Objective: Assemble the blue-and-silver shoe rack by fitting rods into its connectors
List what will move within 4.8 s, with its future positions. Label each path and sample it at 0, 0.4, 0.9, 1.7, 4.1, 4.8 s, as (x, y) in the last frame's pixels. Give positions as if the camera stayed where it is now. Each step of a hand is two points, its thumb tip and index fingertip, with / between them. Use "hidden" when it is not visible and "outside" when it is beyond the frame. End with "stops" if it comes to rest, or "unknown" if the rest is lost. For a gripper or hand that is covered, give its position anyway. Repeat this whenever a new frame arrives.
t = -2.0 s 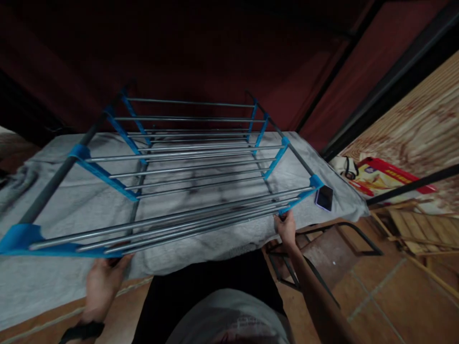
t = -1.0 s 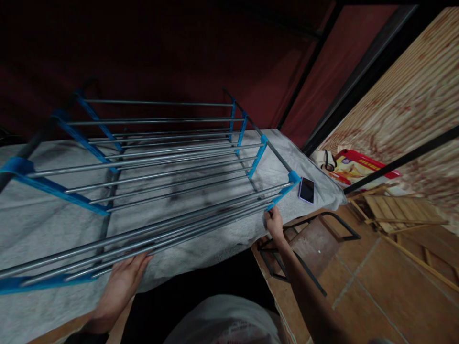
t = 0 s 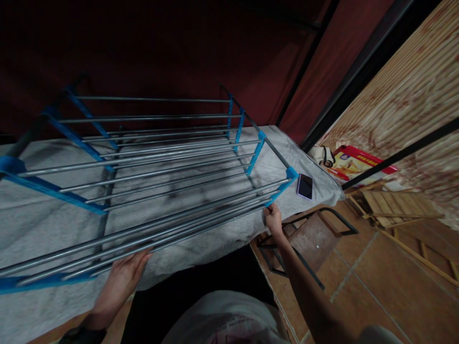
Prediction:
blue-and-silver shoe rack: (178, 171) (179, 171) (179, 170) (180, 170) (189, 174) (183, 177)
left hand: (151, 259)/(153, 252) (150, 259)/(153, 251) (149, 259)/(152, 252) (150, 260)/(153, 251) (96, 278)/(94, 271) unknown

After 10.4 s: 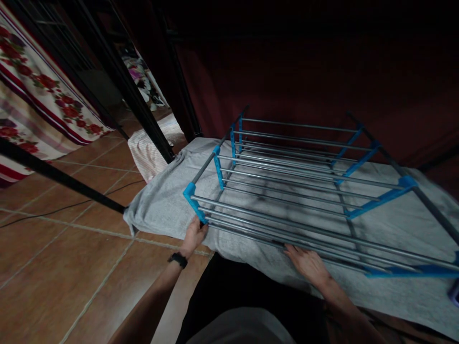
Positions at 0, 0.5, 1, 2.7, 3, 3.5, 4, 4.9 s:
blue-and-silver shoe rack: (281, 189) (281, 188) (282, 187) (274, 184) stops
right hand: (287, 254)/(283, 249) (288, 253)/(284, 247) (291, 254)/(287, 247) (293, 247)/(290, 247) (309, 259)/(304, 248) (381, 278)/(378, 266) (378, 275)/(371, 269) (372, 280)/(365, 272)

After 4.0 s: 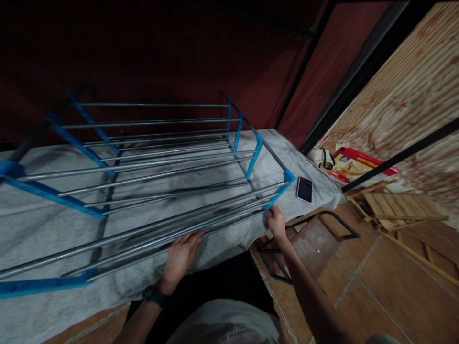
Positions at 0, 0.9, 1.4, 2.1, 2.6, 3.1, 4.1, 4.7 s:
blue-and-silver shoe rack: (179, 178) (178, 177) (178, 178) (186, 180) (192, 182) (183, 183) (187, 182) (188, 183)
left hand: (199, 239)/(203, 232) (195, 240)/(200, 233) (195, 240)/(199, 234) (193, 246)/(199, 238) (89, 302)/(91, 296) (83, 288)/(78, 286) (88, 290)/(83, 288) (89, 290)/(82, 291)
right hand: (268, 213)/(265, 210) (266, 218)/(263, 215) (265, 219)/(262, 217) (259, 219)/(260, 218) (260, 218)/(262, 217) (256, 233)/(256, 229) (213, 240)/(206, 236) (212, 240)/(205, 236)

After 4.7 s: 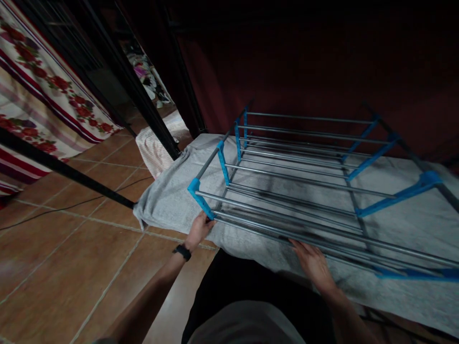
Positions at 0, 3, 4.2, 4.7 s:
blue-and-silver shoe rack: (288, 185) (288, 171) stops
silver metal rod: hidden (284, 199) (278, 183) (295, 171)
left hand: (215, 222)/(212, 220) (214, 196)/(212, 196) (204, 177)/(203, 175) unknown
right hand: (295, 251)/(288, 241) (274, 196)/(268, 197) (264, 184)/(265, 188) (271, 171)/(274, 168)

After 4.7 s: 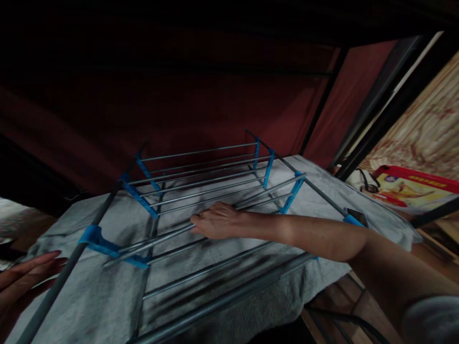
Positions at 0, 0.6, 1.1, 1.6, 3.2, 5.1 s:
blue-and-silver shoe rack: (215, 210) (215, 211) (213, 212) (213, 211) (225, 209) (223, 213)
right hand: (191, 234)/(197, 225) (193, 229)/(201, 224) (192, 227)/(201, 222) (193, 226)/(202, 222) (224, 234)/(207, 240) (293, 173)/(288, 175)

